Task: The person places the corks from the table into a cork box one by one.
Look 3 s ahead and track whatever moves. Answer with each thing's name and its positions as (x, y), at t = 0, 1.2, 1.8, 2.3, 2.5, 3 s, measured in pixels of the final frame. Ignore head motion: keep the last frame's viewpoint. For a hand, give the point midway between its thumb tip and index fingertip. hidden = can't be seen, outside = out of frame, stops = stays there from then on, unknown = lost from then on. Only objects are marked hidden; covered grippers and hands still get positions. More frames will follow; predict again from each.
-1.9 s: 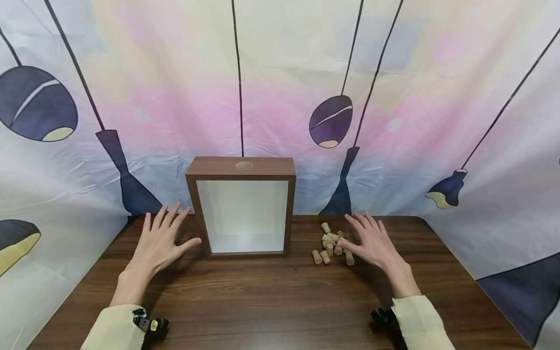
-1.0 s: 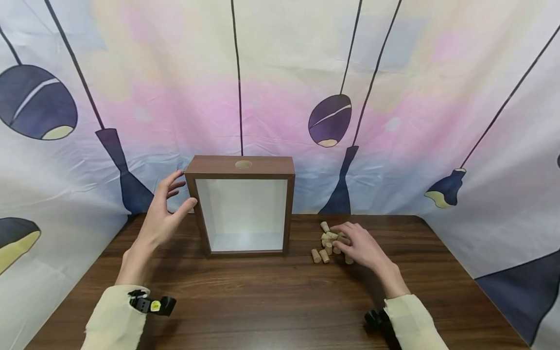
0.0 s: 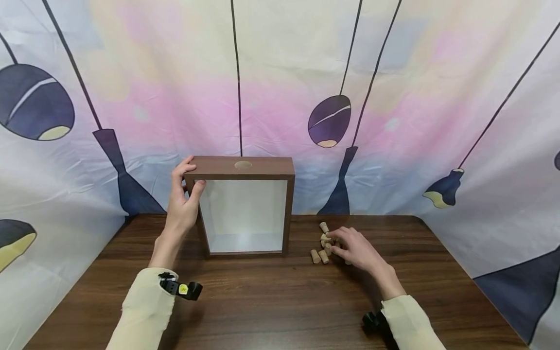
brown cork: (328, 248) (326, 239) (321, 213) (313, 185) (307, 175) (277, 162)
right hand: (322, 244) (321, 242) (317, 211) (308, 184) (303, 174) (273, 159)

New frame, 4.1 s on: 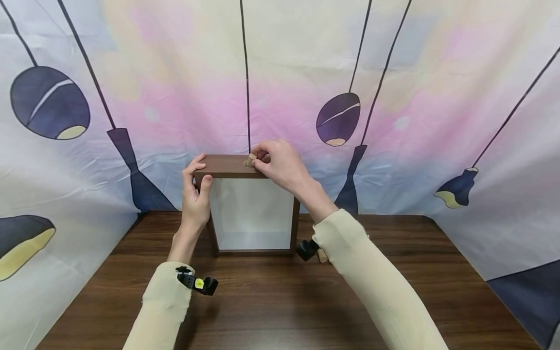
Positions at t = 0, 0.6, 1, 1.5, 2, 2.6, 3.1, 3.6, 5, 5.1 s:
brown cork: (250, 160) (227, 243) stops
pale tan cork: hidden hidden (351, 241) (351, 241) (351, 241) (351, 241) (350, 241) (351, 238) (340, 202) (338, 197)
right hand: (245, 159) (280, 158) (313, 165) (328, 191) (338, 212) (345, 233) (347, 241) (350, 239) (338, 203) (336, 199)

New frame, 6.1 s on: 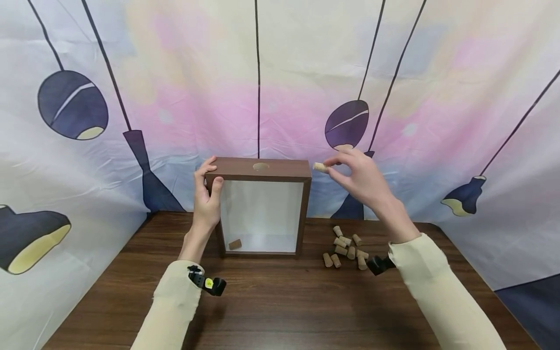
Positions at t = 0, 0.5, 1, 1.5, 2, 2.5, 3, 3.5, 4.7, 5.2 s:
pale tan cork: (319, 167) (294, 162) (274, 164) (262, 163) (260, 165) (265, 229) (267, 247) stops
right hand: (319, 168) (294, 162) (272, 163) (259, 160) (252, 162) (252, 162) (281, 163) (314, 168) (346, 217) (352, 232)

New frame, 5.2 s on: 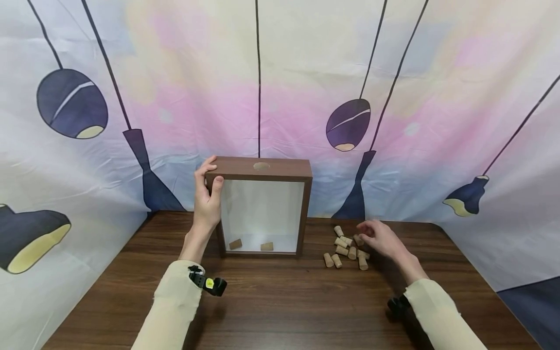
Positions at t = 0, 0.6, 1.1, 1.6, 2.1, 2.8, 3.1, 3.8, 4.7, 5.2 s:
brown cork: (358, 239) (358, 239) (358, 232) (356, 212) (350, 186) (323, 163) (306, 160) (273, 165) (259, 237) (236, 235)
right hand: (353, 232) (351, 240) (350, 231) (347, 213) (344, 189) (316, 165) (299, 162) (269, 165) (255, 163) (286, 161)

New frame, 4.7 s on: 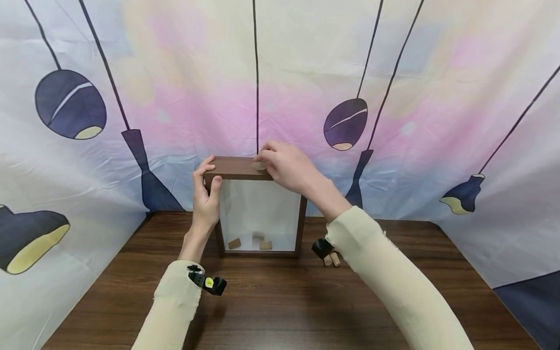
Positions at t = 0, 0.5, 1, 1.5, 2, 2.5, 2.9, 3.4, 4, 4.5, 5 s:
brown cork: (258, 236) (234, 235) stops
tan cork: (362, 252) (362, 252) (362, 252) (362, 252) (362, 252) (362, 252) (362, 252) (361, 252) (360, 243) (354, 223) (345, 197)
right hand: (254, 163) (284, 160) (316, 168) (330, 191) (339, 211) (348, 232) (353, 245) (354, 251) (355, 243) (351, 223) (340, 198)

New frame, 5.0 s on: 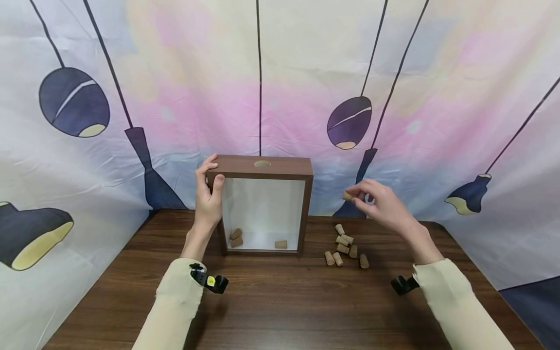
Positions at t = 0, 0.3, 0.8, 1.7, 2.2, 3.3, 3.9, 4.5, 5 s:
tan cork: (348, 196) (338, 184) (324, 164) (277, 161) (268, 163) (280, 237) stops
right hand: (343, 197) (335, 184) (321, 165) (272, 160) (262, 160) (295, 159) (328, 184) (338, 216) (342, 231)

